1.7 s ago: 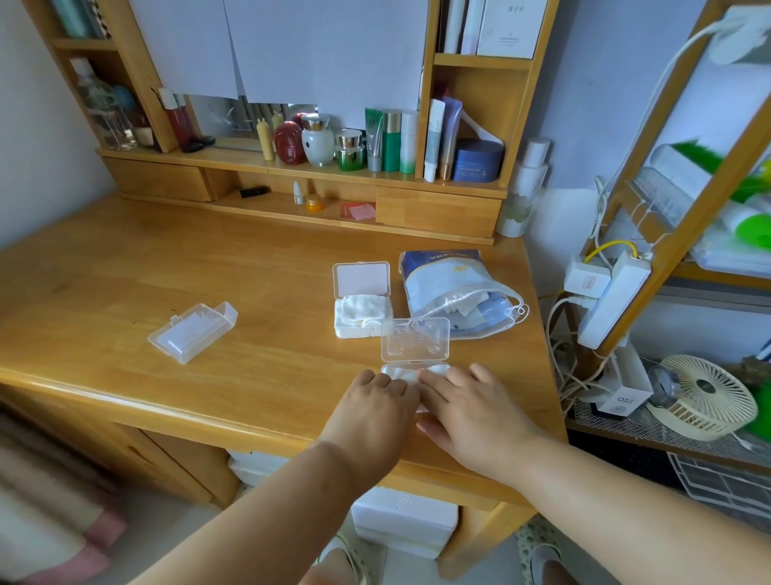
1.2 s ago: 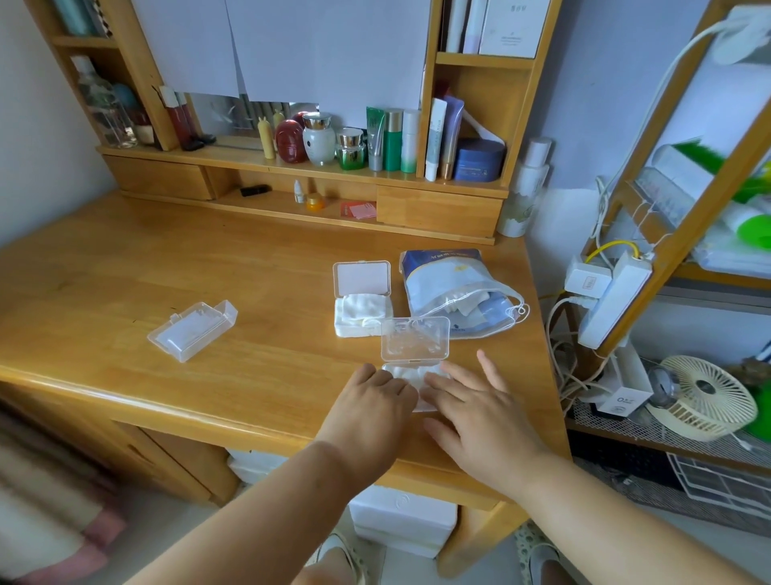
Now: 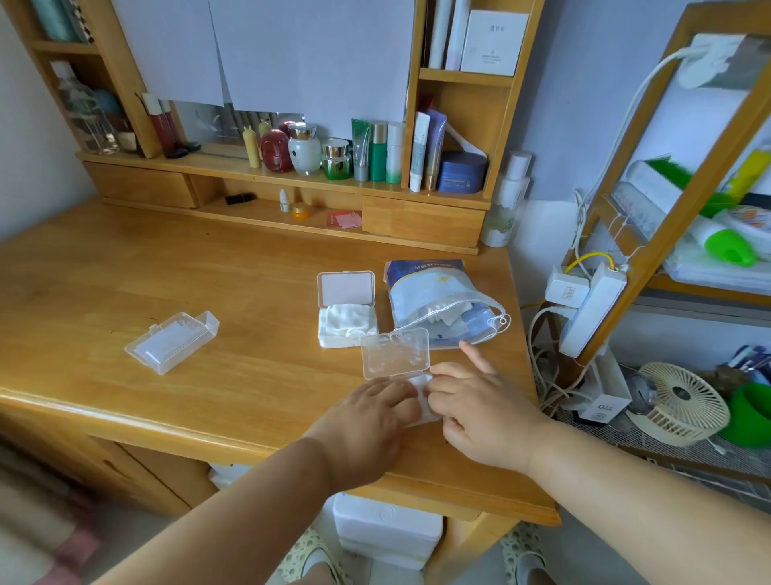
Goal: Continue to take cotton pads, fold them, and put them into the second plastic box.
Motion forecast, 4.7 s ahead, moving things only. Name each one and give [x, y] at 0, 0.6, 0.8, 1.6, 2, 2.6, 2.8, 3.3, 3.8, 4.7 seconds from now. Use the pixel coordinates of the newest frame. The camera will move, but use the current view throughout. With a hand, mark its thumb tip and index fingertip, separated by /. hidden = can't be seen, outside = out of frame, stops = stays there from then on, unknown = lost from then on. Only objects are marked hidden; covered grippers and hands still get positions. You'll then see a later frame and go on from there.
blue and white drawstring bag: [440, 302] [440, 302] [440, 302] [448, 284] [449, 288] [448, 297] stops
bunch of white cotton pads: hidden hidden hidden hidden [439, 297] [482, 316] [481, 332] [454, 366] [423, 321] [354, 305]
thin stack of white cotton pads: hidden hidden hidden hidden hidden hidden hidden [426, 380] [340, 362] [313, 367]
left hand: [394, 421]/[422, 402] [397, 423]/[414, 416] [412, 415]/[418, 405] [421, 278]/[453, 262] [429, 286]/[458, 266] [468, 339]/[470, 307] [463, 338]/[473, 335] [423, 366]/[435, 379] [335, 367]/[342, 365] [311, 370]/[316, 370]
right hand: [450, 414]/[452, 425] [433, 403]/[428, 413] [458, 369]/[445, 364] [440, 295]/[458, 262] [445, 300]/[444, 276] [475, 334]/[493, 321] [479, 364]/[488, 314] [425, 381]/[444, 319] [433, 325]/[425, 289] [368, 264]/[373, 252]

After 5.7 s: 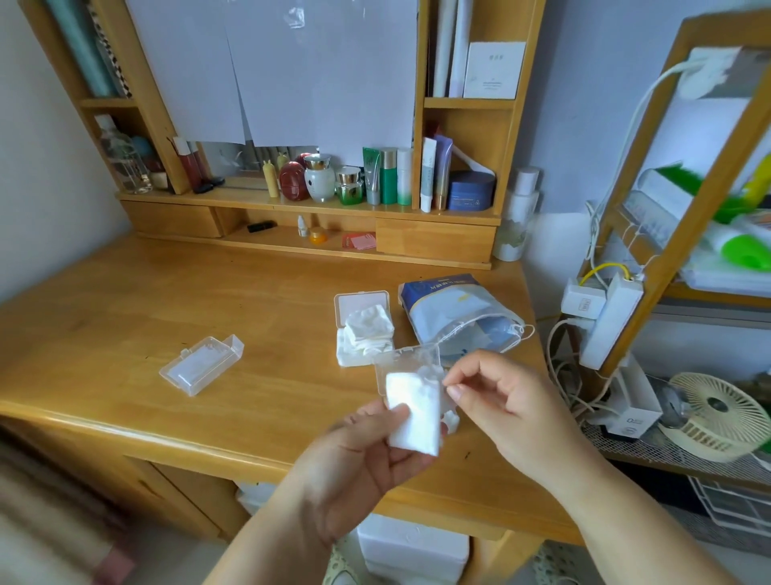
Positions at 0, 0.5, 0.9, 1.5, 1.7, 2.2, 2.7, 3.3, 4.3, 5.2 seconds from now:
thin stack of white cotton pads: [413, 410] [480, 500] [476, 492] [405, 457] [428, 445] [469, 471] [491, 508] [489, 503] [457, 499] [446, 489]
white cotton pad: [428, 392] [482, 457] [511, 469] [531, 436] [513, 463] [481, 466] [498, 511] [495, 503] [462, 495] [449, 486]
left hand: [415, 412]/[434, 400] [478, 502]/[485, 492] [481, 498]/[489, 485] [389, 453]/[404, 463] [408, 447]/[428, 463] [461, 477]/[476, 492] [473, 488]/[489, 496] [468, 461]/[501, 486] [445, 464]/[466, 502] [433, 474]/[443, 500]
right hand: [450, 387]/[446, 393] [473, 456]/[436, 453] [607, 412]/[502, 435] [559, 413]/[532, 411] [519, 437]/[552, 498] [521, 437]/[470, 471] [494, 465]/[484, 454] [471, 451]/[464, 441] [445, 460]/[446, 484] [436, 464]/[430, 482]

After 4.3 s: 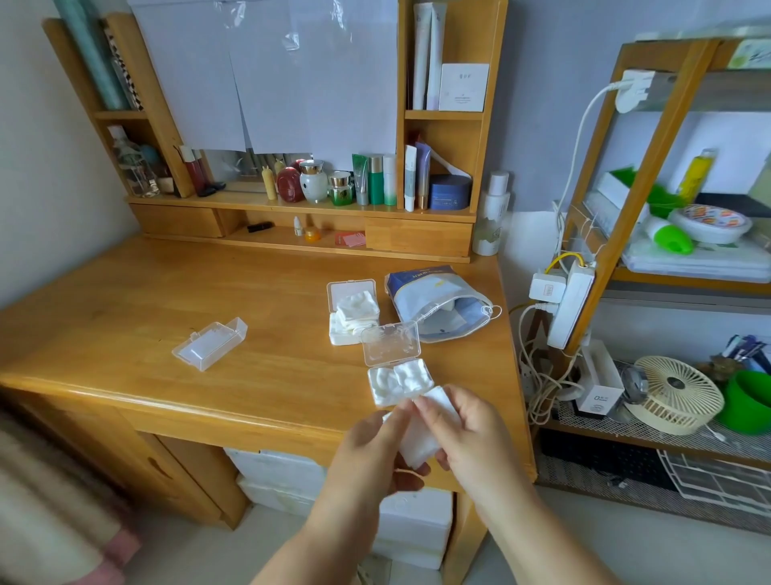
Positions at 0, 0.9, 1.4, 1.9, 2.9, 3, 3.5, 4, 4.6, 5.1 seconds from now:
thin stack of white cotton pads: [423, 427] [418, 428] [400, 391] [395, 366] [386, 375] [388, 375] [391, 379] stops
white cotton pad: [426, 425] [420, 426] [401, 388] [393, 363] [387, 373] [388, 373] [391, 376] [384, 378] stops
left hand: [414, 401]/[430, 430] [407, 417]/[416, 439] [386, 392]/[385, 398] [368, 383]/[371, 376] [378, 390]/[376, 392] [381, 388]/[378, 391] [377, 400]/[382, 397] [372, 396]/[377, 394] [349, 409]/[376, 397] [373, 404]/[373, 400]
right hand: [414, 399]/[414, 417] [408, 405]/[404, 424] [401, 395]/[398, 390] [408, 379]/[389, 365] [386, 403]/[373, 384] [386, 404]/[372, 388] [391, 396]/[395, 400] [401, 381]/[379, 382] [404, 388]/[395, 392] [403, 387]/[395, 397]

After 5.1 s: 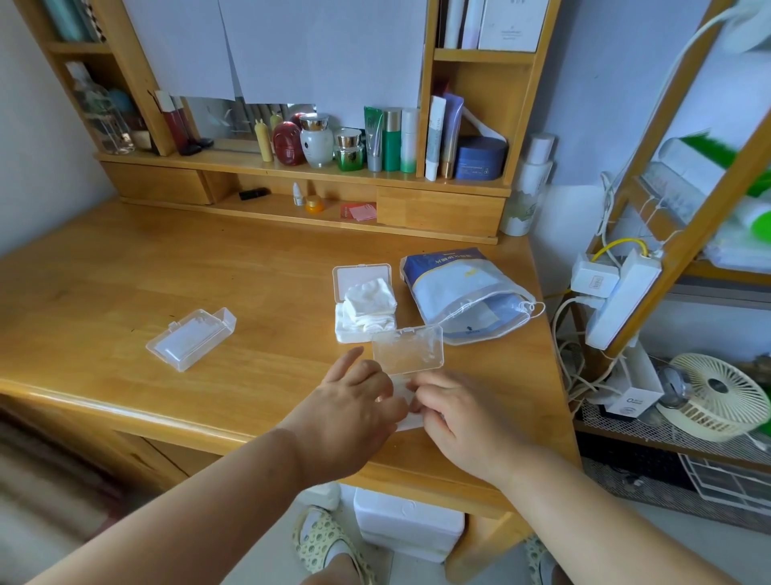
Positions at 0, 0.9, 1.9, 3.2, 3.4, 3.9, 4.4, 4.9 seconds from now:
clear hinged plastic box: [408, 373] [409, 378] [408, 378] [446, 391] [446, 391] [446, 391] [446, 391] [428, 381]
thin stack of white cotton pads: [405, 396] [415, 399] [411, 391] [430, 413] [430, 413] [430, 413] hidden hidden
white cotton pad: hidden hidden hidden [443, 310] [442, 360] [412, 384] [426, 398] [429, 397]
left hand: [389, 424]/[390, 419] [380, 435]/[399, 418] [384, 441]/[396, 430] [436, 349]/[446, 335] [434, 353]/[423, 331] [390, 383]/[406, 374] [416, 392]/[427, 386] [423, 395]/[422, 388]
right hand: [426, 404]/[416, 415] [433, 419]/[411, 422] [423, 422]/[409, 425] [445, 308]/[431, 315] [453, 354]/[436, 353] [452, 401]/[448, 391] [439, 409]/[436, 401] [447, 409]/[438, 410]

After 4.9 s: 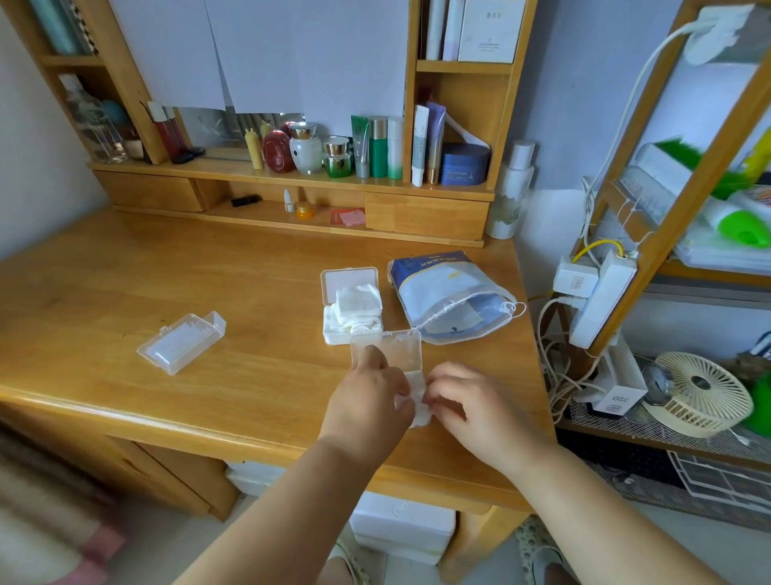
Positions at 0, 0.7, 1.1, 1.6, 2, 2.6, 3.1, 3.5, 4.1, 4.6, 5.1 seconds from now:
clear hinged plastic box: [394, 372] [380, 379] [377, 372] [376, 376] [379, 373] [383, 375] [386, 377] [389, 380] stops
white cotton pad: [413, 396] [410, 404] [409, 400] [411, 403] [418, 404] [418, 404] [414, 404] [392, 404] stops
left hand: [407, 393]/[406, 387] [397, 430]/[394, 432] [395, 433]/[394, 434] [399, 426]/[400, 427] [406, 428]/[404, 414] [406, 428]/[419, 419] [403, 430]/[405, 420] [366, 437]/[371, 424] [383, 443]/[392, 418] [386, 449]/[374, 410] [363, 461]/[376, 418]
right hand: [430, 407]/[422, 408] [437, 419]/[433, 427] [427, 424]/[420, 415] [426, 431]/[424, 415] [420, 430]/[423, 416] [421, 427]/[429, 429] [430, 421]/[424, 424] [419, 424]/[415, 407] [419, 410]/[412, 411] [396, 440]/[390, 409] [395, 428]/[380, 398]

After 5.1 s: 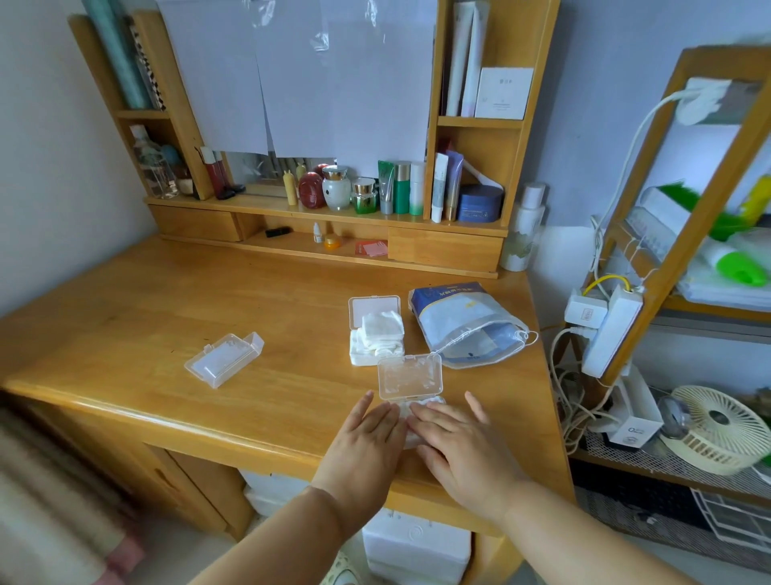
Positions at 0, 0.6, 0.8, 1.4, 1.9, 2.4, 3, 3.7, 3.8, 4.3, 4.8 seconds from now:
bunch of white cotton pads: [383, 329] [383, 329] [383, 329] [383, 329] [389, 327] [387, 330] [346, 348] stops
white cotton pad: hidden [386, 321] [386, 321] [389, 324] [387, 322] [385, 325] [343, 276] [423, 382] [426, 391] [425, 396] [424, 409]
left hand: [386, 474]/[398, 435] [357, 353]/[366, 342] [378, 332]/[388, 313] [380, 332]/[383, 320] [378, 326]/[379, 318] [368, 320]/[373, 322] [329, 283]/[337, 279] [427, 371]/[426, 382] [410, 373]/[421, 386] [404, 390]/[393, 378] [397, 401]/[407, 398]
right hand: [416, 443]/[402, 416] [437, 437]/[438, 398] [437, 435]/[436, 401] [440, 427]/[434, 398] [440, 426]/[434, 397] [440, 427]/[434, 400] [445, 391]/[441, 364] [428, 370]/[425, 366] [433, 378]/[425, 372] [437, 391]/[436, 389] [450, 408]/[438, 405]

